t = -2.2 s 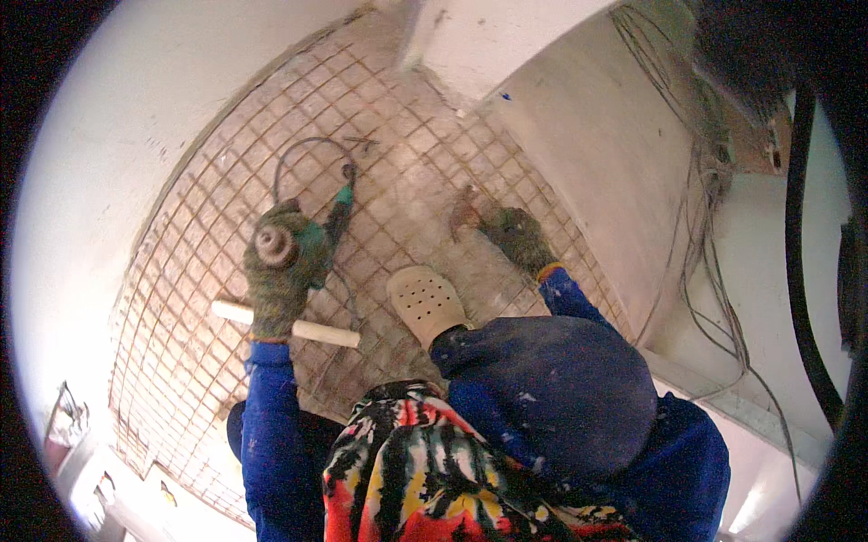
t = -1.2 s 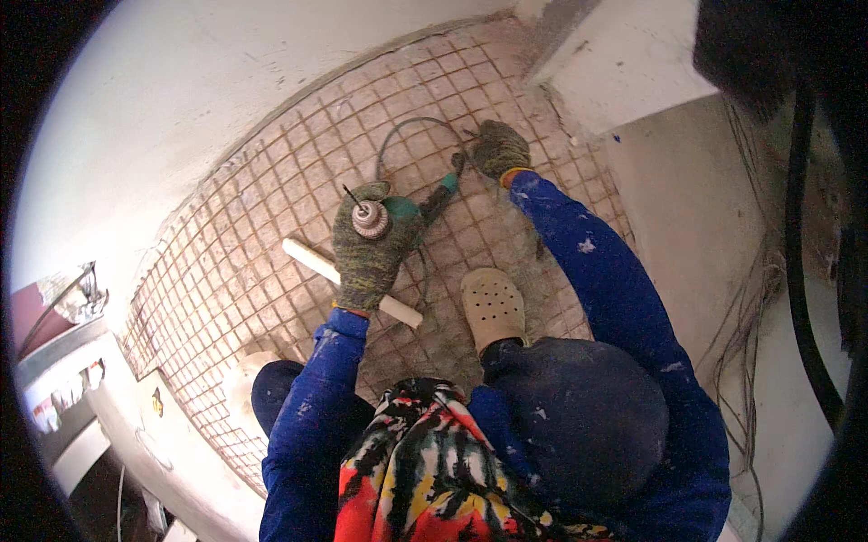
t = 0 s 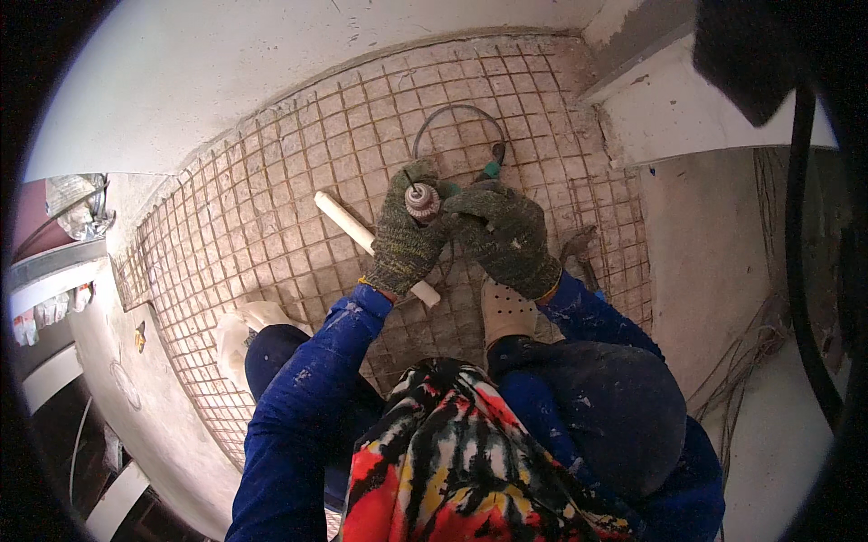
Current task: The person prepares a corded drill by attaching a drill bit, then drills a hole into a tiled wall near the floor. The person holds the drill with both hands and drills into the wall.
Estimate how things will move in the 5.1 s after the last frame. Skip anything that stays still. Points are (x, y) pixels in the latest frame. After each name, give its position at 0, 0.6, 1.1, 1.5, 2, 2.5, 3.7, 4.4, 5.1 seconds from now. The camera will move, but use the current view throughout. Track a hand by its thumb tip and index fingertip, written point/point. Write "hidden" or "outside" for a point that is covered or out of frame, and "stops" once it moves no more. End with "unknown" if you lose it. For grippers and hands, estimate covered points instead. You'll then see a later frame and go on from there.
green corded drill: (445, 196) (472, 199) (470, 204) (467, 210) (476, 202) (487, 199) (491, 207) (486, 210) (484, 218)
metal chuck key: (487, 195) (501, 217) (488, 231) (480, 234) (495, 252) (517, 236) (523, 236) (531, 246) (540, 257)
left hand: (453, 219)/(425, 172) (480, 229)/(458, 173) (476, 236)/(465, 192) (481, 237)/(470, 193) (487, 228)/(475, 193) (512, 226)/(488, 191) (525, 245)/(501, 197) (524, 247)/(518, 224) (532, 265)/(510, 227)
right hand: (457, 222)/(452, 206) (489, 228)/(479, 208) (492, 241)/(494, 221) (490, 256)/(476, 241) (506, 225)/(503, 209) (529, 232)/(515, 200) (532, 249)/(526, 232) (531, 269)/(523, 241) (544, 258)/(537, 239)

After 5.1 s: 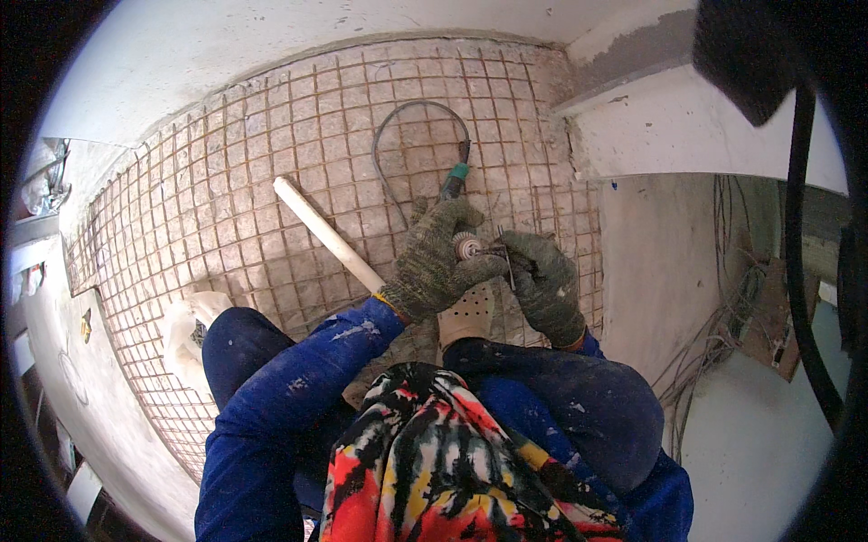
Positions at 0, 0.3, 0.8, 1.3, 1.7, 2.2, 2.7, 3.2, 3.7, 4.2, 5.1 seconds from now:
green corded drill: (452, 217) (450, 236) (452, 247) (445, 250) (436, 250) (442, 249) (456, 254) (467, 254) stops
metal chuck key: (507, 260) (495, 276) (495, 277) (469, 285) (446, 292) (457, 296) (476, 308) (487, 307) (498, 305) (511, 303) hidden
left hand: (498, 267)/(477, 228) (488, 296)/(479, 254) (467, 303)/(479, 262) (456, 295)/(461, 253) (443, 291)/(449, 247) (443, 288)/(457, 243) (469, 299)/(478, 253) (487, 300)/(494, 257) (479, 291)/(492, 255) (482, 304)/(494, 264) (490, 291)/(500, 259)
right hand: (509, 261)/(504, 242) (502, 285)/(497, 273) (497, 297)/(488, 286) (491, 285)/(476, 267) (460, 294)/(448, 274) (464, 309)/(447, 289) (486, 336)/(479, 304) (503, 324)/(503, 314) (511, 314)/(501, 291) (499, 317)/(492, 290) (512, 302)/(502, 287)

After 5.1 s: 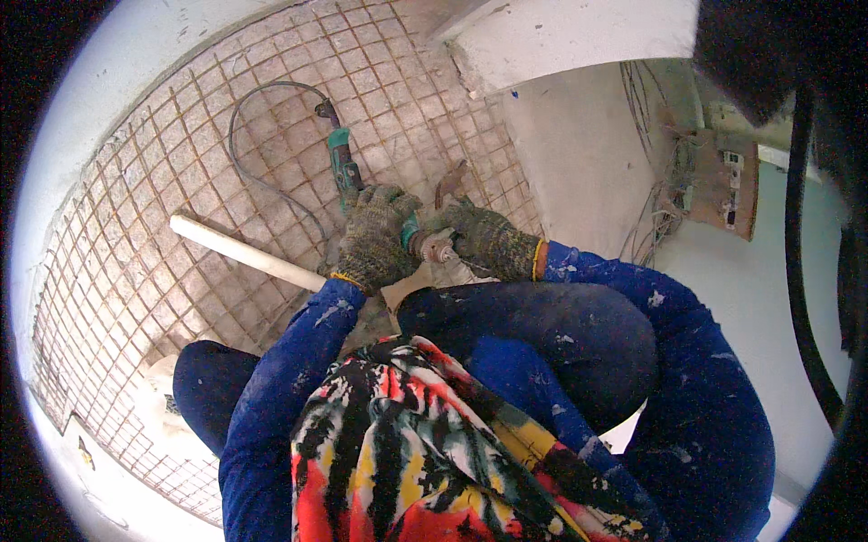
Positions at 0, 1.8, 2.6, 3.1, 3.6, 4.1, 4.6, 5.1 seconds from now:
green corded drill: (382, 217) (375, 219) (363, 220) (372, 217) (374, 227) stops
left hand: (417, 241)/(415, 206) (409, 251)/(409, 212) (391, 279)/(380, 215) (406, 270)/(405, 216) (407, 270)/(416, 237) (414, 266)/(425, 232) (424, 264)/(426, 238) (421, 269)/(425, 241)
right hand: (443, 244)/(428, 233) (443, 253)/(421, 240) (420, 262)/(412, 257) (426, 265)/(423, 260) (435, 280)/(424, 260) (443, 266)/(427, 247) (454, 268)/(435, 246) (447, 272)/(431, 250)

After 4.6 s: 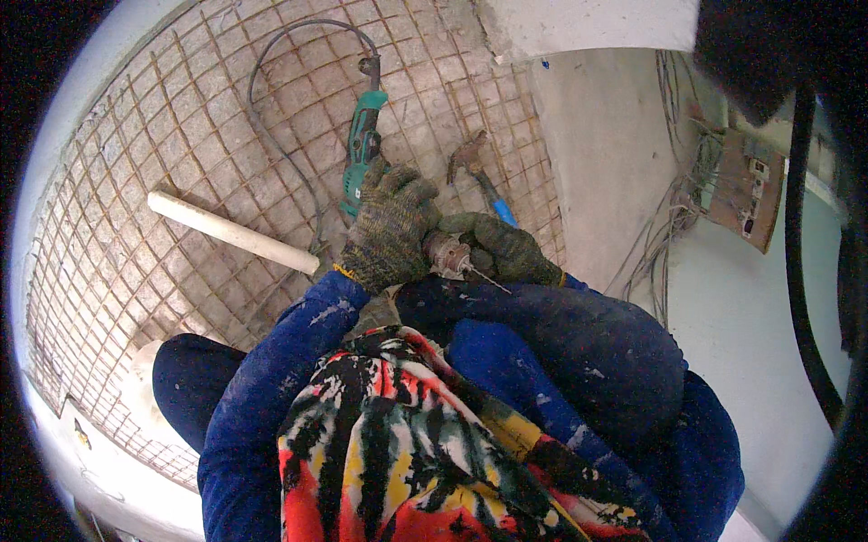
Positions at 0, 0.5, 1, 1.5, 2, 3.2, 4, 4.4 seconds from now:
left hand: (430, 247)/(433, 218) (426, 253)/(432, 221) (435, 243)/(438, 219) (419, 256)/(425, 226) (404, 261)/(407, 234) (396, 246)/(399, 218) (411, 266)/(403, 229) (431, 259)/(428, 222)
right hand: (463, 256)/(444, 228) (454, 260)/(438, 232) (465, 260)/(448, 240) (478, 211)/(468, 198) (385, 150)/(376, 137) (435, 253)/(422, 238) (432, 272)/(426, 263) (448, 279)/(429, 245)

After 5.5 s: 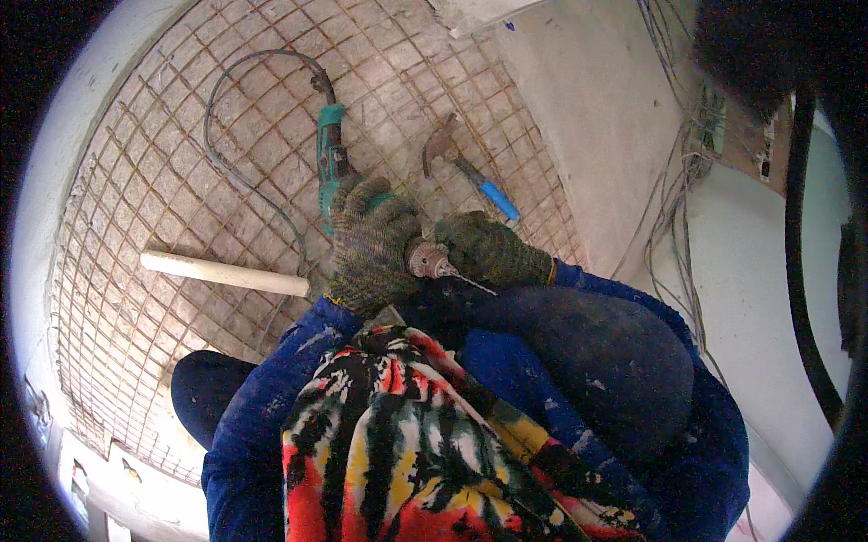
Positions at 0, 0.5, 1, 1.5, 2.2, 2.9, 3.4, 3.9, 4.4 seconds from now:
green corded drill: (358, 206) (359, 208) (357, 207) (352, 204) (346, 215) (302, 244) (283, 236) (291, 232) (294, 232)
left hand: (420, 259)/(416, 228) (427, 255)/(422, 226) (427, 254)/(422, 227) (419, 253)/(414, 223) (383, 246)/(374, 221) (277, 321)/(274, 261) (252, 259)/(235, 238) (273, 126)/(275, 122) (287, 115)/(287, 104)
right hand: (445, 265)/(430, 238) (455, 258)/(444, 237) (465, 265)/(456, 245) (430, 263)/(420, 223) (445, 179)/(434, 155) (284, 190)/(293, 186) (292, 112)/(286, 104) (280, 99)/(280, 95) (293, 109)/(295, 97)

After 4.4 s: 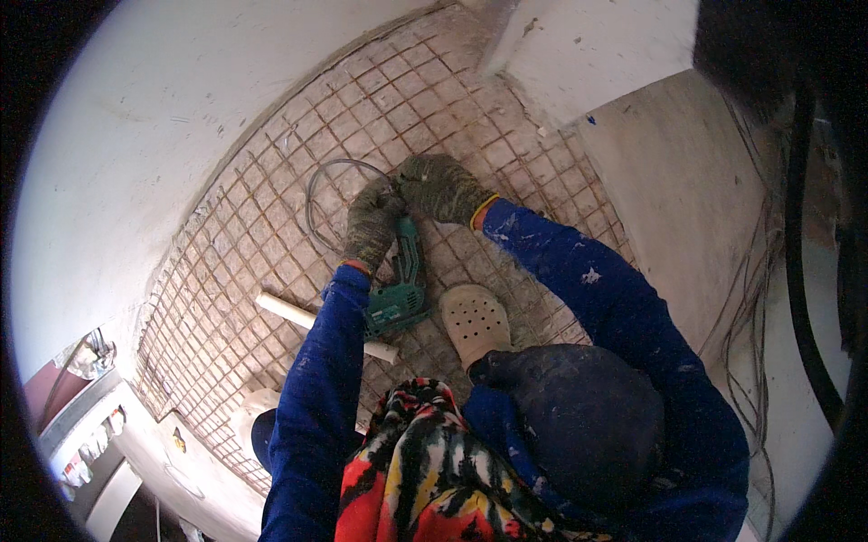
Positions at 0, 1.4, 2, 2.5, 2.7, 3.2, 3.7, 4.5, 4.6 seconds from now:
green corded drill: (397, 298) (380, 289) (385, 285) (374, 295) (352, 316) (286, 346) (275, 357) (297, 350) (301, 350)
metal chuck key: hidden (428, 196) (436, 197) (435, 197) (404, 194) (290, 235) (263, 241) (320, 227) (326, 226)
claw hammer with blue grip: (536, 273) (536, 273) (569, 261) (602, 268) (600, 269) (596, 284) stops
left hand: (400, 198)/(400, 187) (351, 310)/(373, 298) (373, 273)/(390, 272) (357, 288)/(372, 277) (321, 316)/(346, 290) (255, 366)/(276, 333) (245, 377)/(263, 344) (261, 369)/(274, 331) (265, 369)/(278, 329)
right hand: (404, 194)/(406, 183) (511, 212)/(529, 191) (553, 246)/(556, 230) (600, 258)/(604, 249) (597, 242)/(602, 231) (526, 211)/(549, 183) (521, 225)/(546, 187) (522, 219)/(532, 199) (521, 216)/(531, 196)

